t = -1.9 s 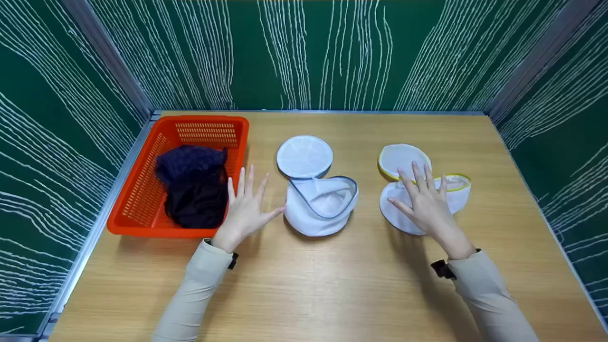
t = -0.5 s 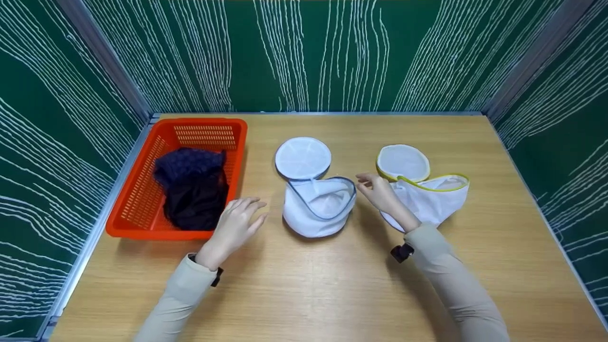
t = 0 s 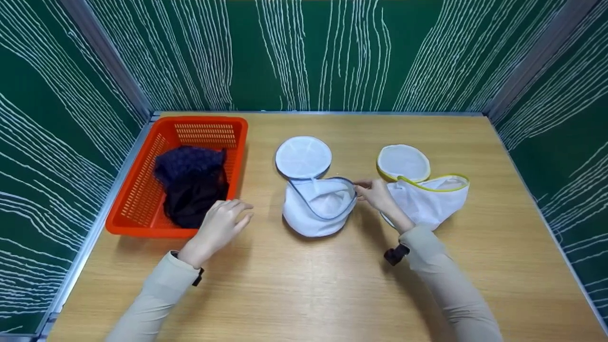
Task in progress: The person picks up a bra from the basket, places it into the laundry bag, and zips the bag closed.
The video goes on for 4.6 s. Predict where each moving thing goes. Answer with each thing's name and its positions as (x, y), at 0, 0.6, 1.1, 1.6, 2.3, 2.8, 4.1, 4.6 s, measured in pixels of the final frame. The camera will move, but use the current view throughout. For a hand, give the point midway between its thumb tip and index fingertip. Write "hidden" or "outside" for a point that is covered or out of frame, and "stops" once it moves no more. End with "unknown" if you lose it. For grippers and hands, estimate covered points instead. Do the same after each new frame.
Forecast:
black bra: (194, 202) (194, 202) (194, 202) (194, 202) (194, 202) (196, 203) (197, 168) (206, 146)
left hand: (264, 208) (232, 185) (209, 166) (196, 165) (198, 182) (195, 182) (187, 156) (192, 138)

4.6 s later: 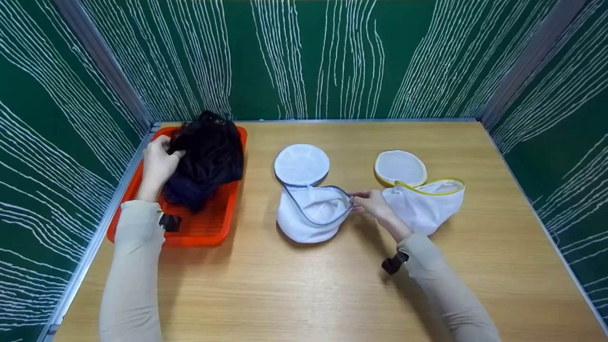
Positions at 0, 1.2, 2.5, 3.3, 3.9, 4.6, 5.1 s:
black bra: (208, 152) (299, 153) (318, 197) (313, 204) (318, 212) stops
white mesh laundry bag with blue-gray trim: (313, 213) (313, 213) (313, 217) (313, 222) (317, 227) stops
left hand: (192, 147) (280, 158) (308, 184) (309, 192) (317, 198) (319, 202) (322, 194)

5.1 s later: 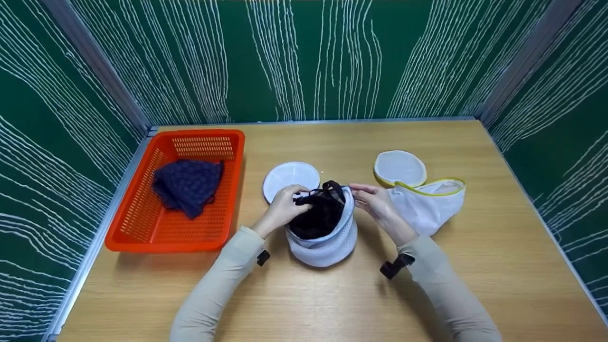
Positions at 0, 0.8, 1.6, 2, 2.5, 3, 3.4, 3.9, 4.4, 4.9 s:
left hand: (322, 197) (314, 204) (324, 212) (321, 220) (319, 218) (311, 210) (302, 213) (301, 207) (299, 195) (299, 192)

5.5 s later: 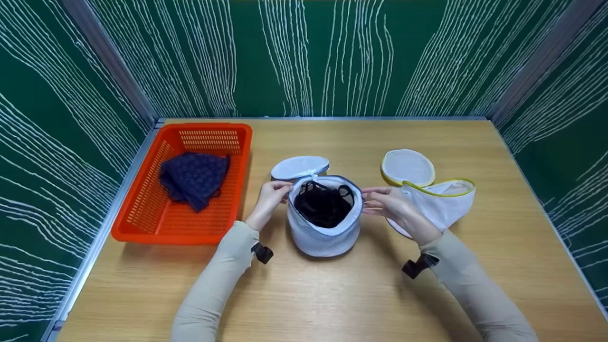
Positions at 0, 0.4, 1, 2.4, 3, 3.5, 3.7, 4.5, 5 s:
left hand: (305, 185) (302, 182) (291, 174) (301, 154) (312, 184) (309, 192) (309, 188) (325, 178) (327, 185)
right hand: (374, 192) (372, 180) (357, 164) (350, 151) (363, 168) (362, 174) (364, 171) (362, 166) (355, 172)

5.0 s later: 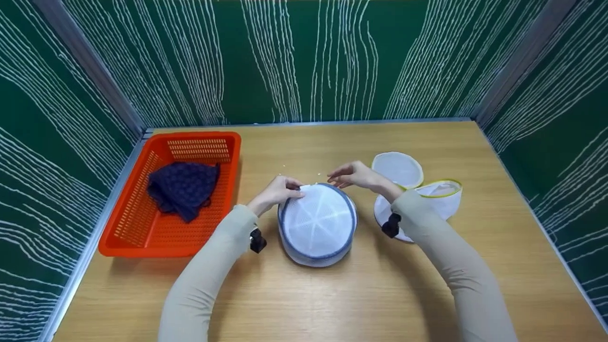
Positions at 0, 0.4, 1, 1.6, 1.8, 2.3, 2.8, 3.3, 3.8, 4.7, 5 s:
left hand: (318, 190) (322, 192) (323, 196) (324, 201) (319, 201) (305, 198) (298, 201) (301, 196) (337, 191) (322, 193) (308, 189)
right hand: (344, 176) (337, 182) (335, 190) (338, 193) (343, 193) (357, 193) (357, 196) (357, 196) (355, 195) (355, 197) (359, 199)

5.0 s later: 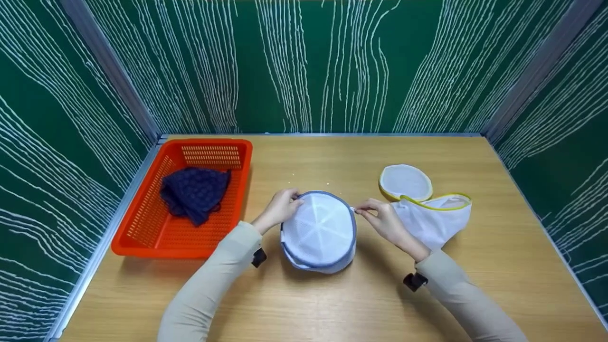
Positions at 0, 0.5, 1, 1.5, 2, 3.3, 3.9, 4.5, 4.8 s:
white mesh laundry bag with blue-gray trim: (318, 232) (320, 224) (320, 224) (319, 223) (322, 234) (318, 222) (318, 220) stops
left hand: (317, 198) (306, 199) (305, 197) (338, 185) (344, 197) (309, 193) (303, 195) stops

